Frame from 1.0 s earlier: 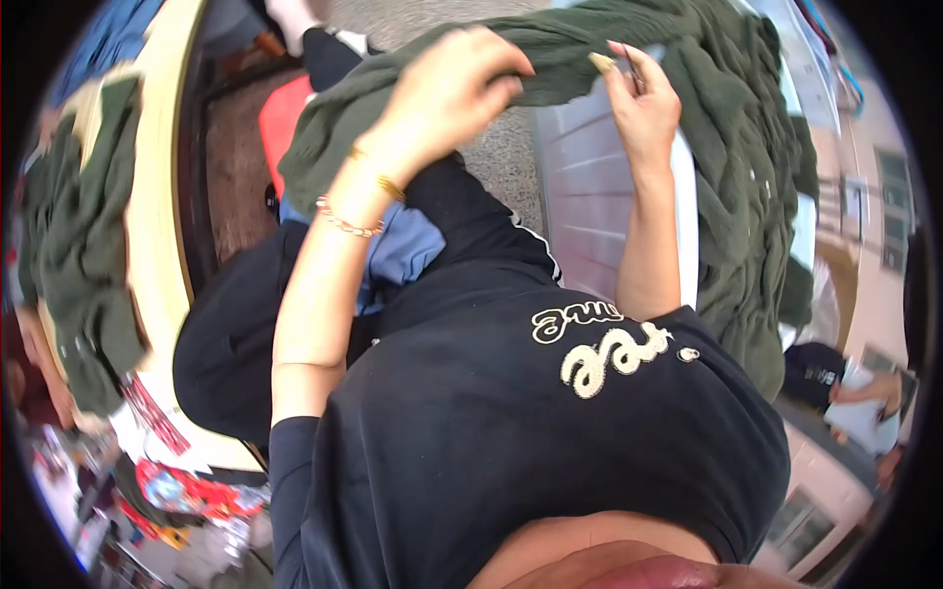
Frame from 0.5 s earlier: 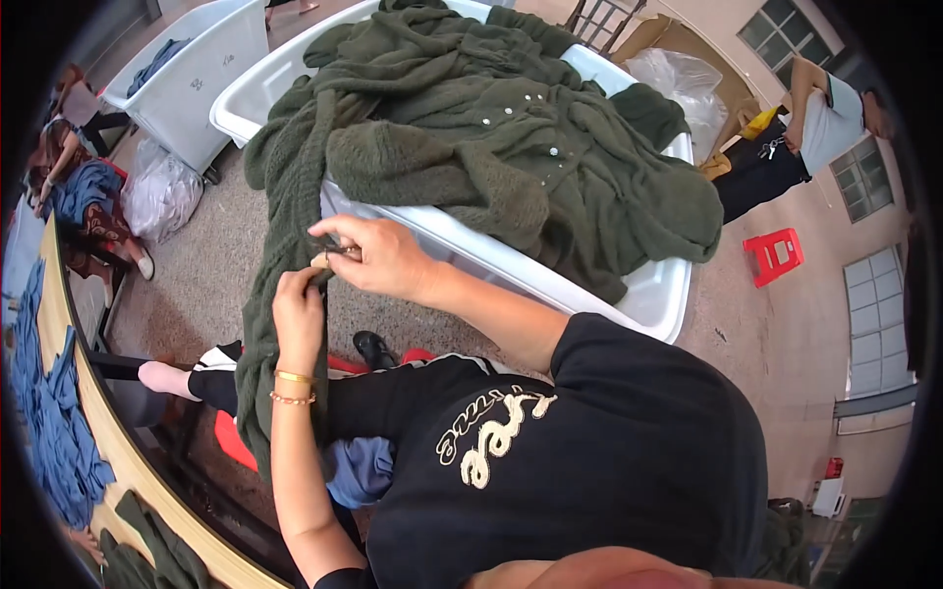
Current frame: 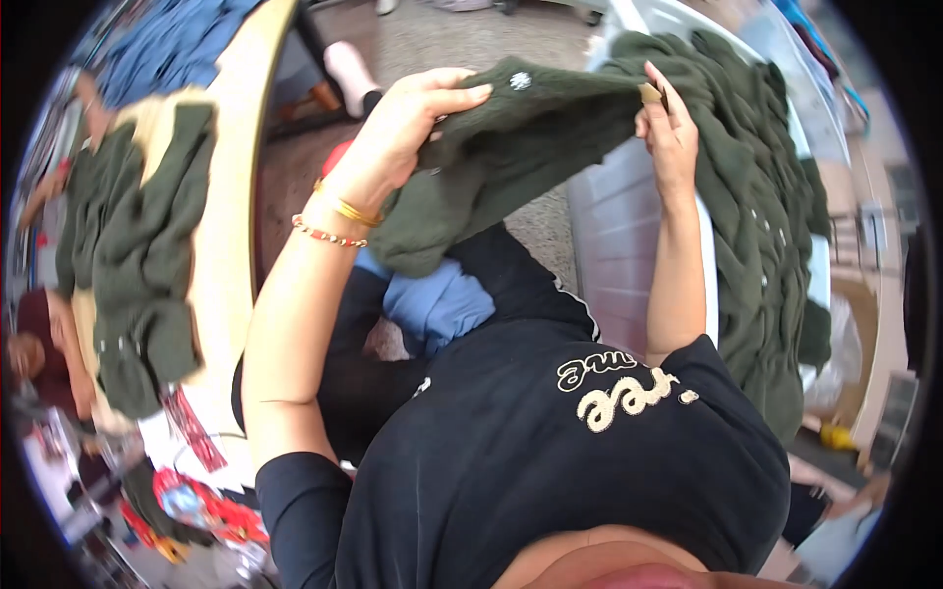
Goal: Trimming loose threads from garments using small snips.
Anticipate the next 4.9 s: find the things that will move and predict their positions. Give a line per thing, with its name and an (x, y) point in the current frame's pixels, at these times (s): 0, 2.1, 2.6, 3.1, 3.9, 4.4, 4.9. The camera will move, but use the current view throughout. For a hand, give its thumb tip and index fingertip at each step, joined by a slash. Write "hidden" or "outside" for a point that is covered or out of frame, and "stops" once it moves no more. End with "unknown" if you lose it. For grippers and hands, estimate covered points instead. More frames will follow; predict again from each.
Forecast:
small metal thread snips: (662, 97) (538, 182) (508, 187) (505, 215) (455, 216) stops
green knit cardigan with jeweled buttons: (516, 140) (475, 198) (496, 195) (493, 192) (473, 192) (471, 193) (473, 203)
left hand: (485, 92)/(489, 84) (409, 238)/(389, 213) (453, 212)/(443, 198) (451, 216)/(444, 212) (417, 210)/(416, 212) (415, 207)/(420, 211) (421, 213)/(415, 217)
right hand: (646, 94)/(644, 63) (524, 195)/(515, 197) (495, 198)/(478, 186) (492, 226)/(493, 222) (455, 231)/(441, 215) (451, 216)/(443, 200) (450, 216)/(442, 200)

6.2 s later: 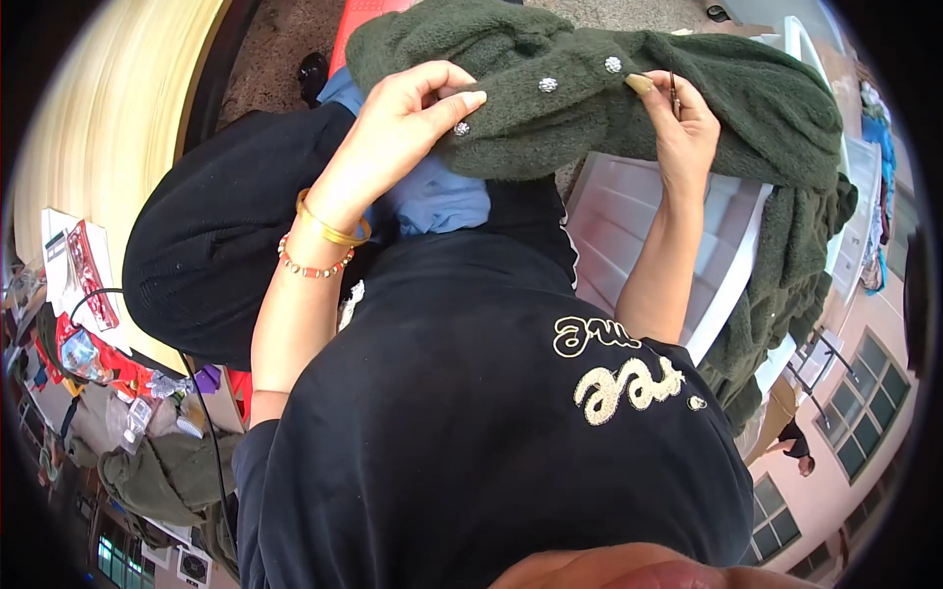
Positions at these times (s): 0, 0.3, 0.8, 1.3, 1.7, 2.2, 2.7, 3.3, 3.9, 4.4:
small metal thread snips: (673, 97) (651, 103) (636, 97) (503, 80) (494, 84) (484, 96) (517, 74) (548, 73) (543, 60) (446, 75)
green knit cardigan with jeweled buttons: (589, 96) (581, 102) (570, 100) (554, 96) (541, 91) (539, 89) (538, 92) (546, 89) (539, 91) (553, 89)
left hand: (481, 102)/(477, 102) (457, 85)/(472, 87) (455, 96)/(461, 94) (450, 71)/(447, 77) (450, 70)/(447, 63) (452, 68)/(451, 63) (389, 36)/(400, 47) (402, 68)/(410, 72) (406, 54)/(402, 55) (405, 46)/(404, 49)
right hand: (642, 85)/(642, 75) (621, 90)/(621, 81) (615, 97)/(616, 87) (510, 96)/(496, 67) (504, 99)/(488, 76) (495, 110)/(477, 84) (518, 91)/(510, 72) (545, 85)/(541, 68) (541, 77)/(540, 58) (469, 90)/(447, 58)

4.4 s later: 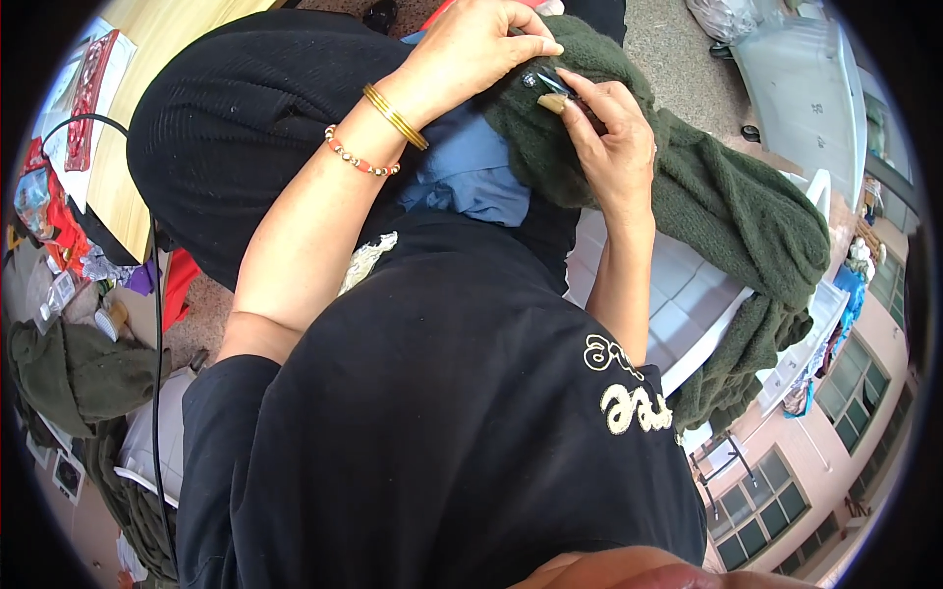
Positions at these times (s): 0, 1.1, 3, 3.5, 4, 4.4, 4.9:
small metal thread snips: (557, 85) (541, 89) (691, 233) (696, 199) hidden hidden hidden
green knit cardigan with jeweled buttons: hidden hidden hidden (709, 372) (709, 372) (695, 321) (723, 342)
right hand: (568, 108)/(567, 72) (554, 106)/(551, 75) (673, 230)/(693, 205) (686, 179)/(706, 164) (808, 291)/(808, 282) (709, 370)/(708, 380) (757, 385)/(755, 380)

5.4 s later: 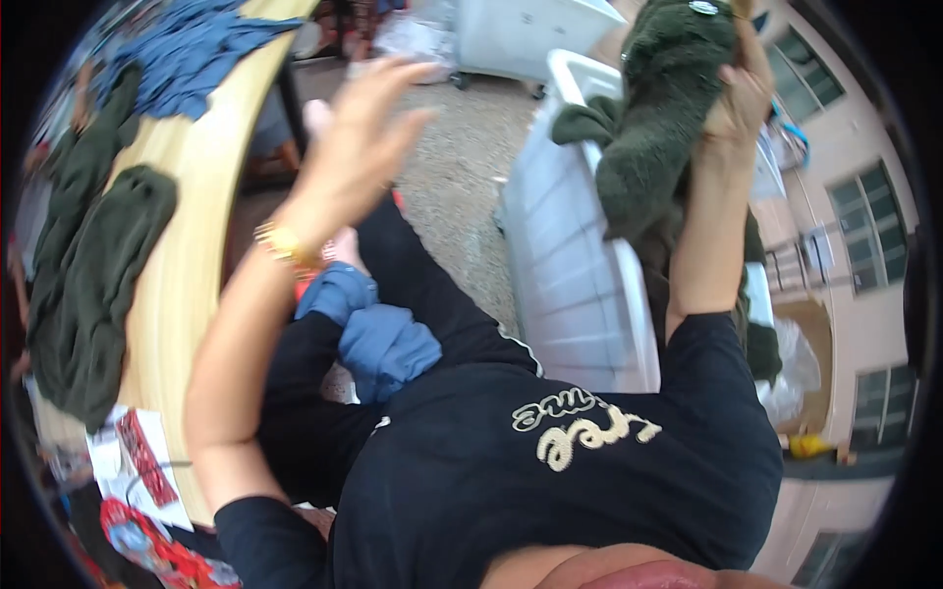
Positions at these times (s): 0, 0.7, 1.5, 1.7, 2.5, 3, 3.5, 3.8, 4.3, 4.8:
small metal thread snips: hidden hidden (442, 175) (437, 184) (453, 203) (385, 234) (361, 241) stops
green knit cardigan with jeweled buttons: (663, 118) hidden (378, 241) (375, 244) (370, 244) (364, 247) (356, 247) stops

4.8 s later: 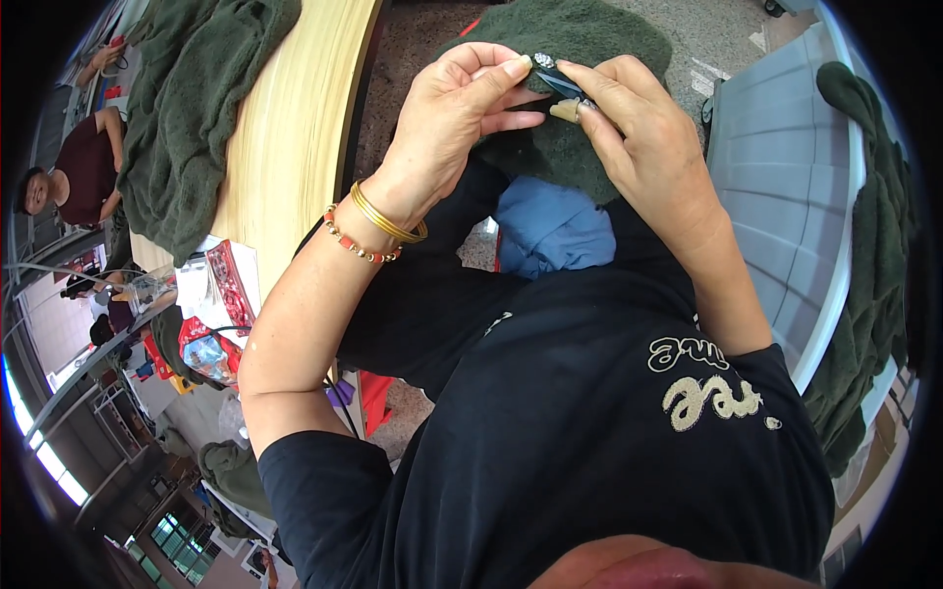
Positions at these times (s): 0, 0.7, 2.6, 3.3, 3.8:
small metal thread snips: (567, 88) (573, 88) (554, 86) stops
left hand: (518, 60)/(527, 65) (524, 61)/(532, 68) (513, 78)/(511, 70) (492, 60)/(504, 68) (503, 67)/(515, 75)
right hand: (588, 109)/(567, 64) (593, 110)/(569, 63) (572, 108)/(547, 60) stops

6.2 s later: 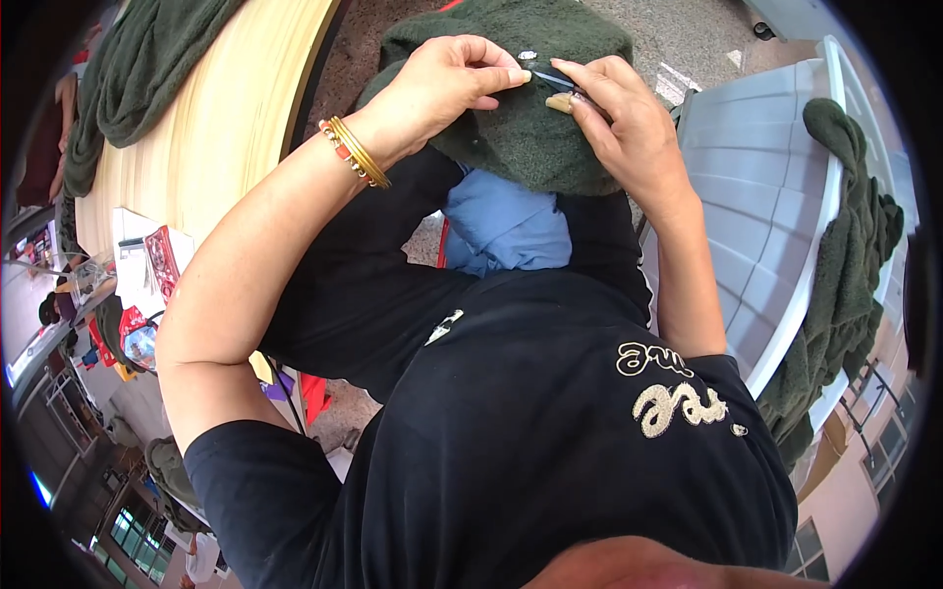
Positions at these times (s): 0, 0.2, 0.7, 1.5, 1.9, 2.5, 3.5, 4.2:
small metal thread snips: (557, 82) (556, 84) (544, 84) (533, 81) (535, 130) (584, 75) (523, 77) (530, 56)
green knit cardigan with jeweled buttons: (516, 100) (515, 100) (517, 100) (526, 95) (541, 88) (516, 93) (499, 92) (517, 95)
left hand: (527, 78)/(521, 80) (529, 80)/(522, 82) (516, 87)/(506, 88) (503, 83)/(494, 84) (568, 80)/(549, 44) (481, 51)/(512, 34) (483, 33)/(487, 37) (484, 32)/(494, 37)
right hand: (581, 102)/(562, 63) (573, 100)/(557, 61) (563, 105)/(548, 71) (550, 100)/(540, 67) (550, 146)/(535, 109) (582, 105)/(569, 51) (543, 103)/(526, 53) (548, 84)/(542, 40)

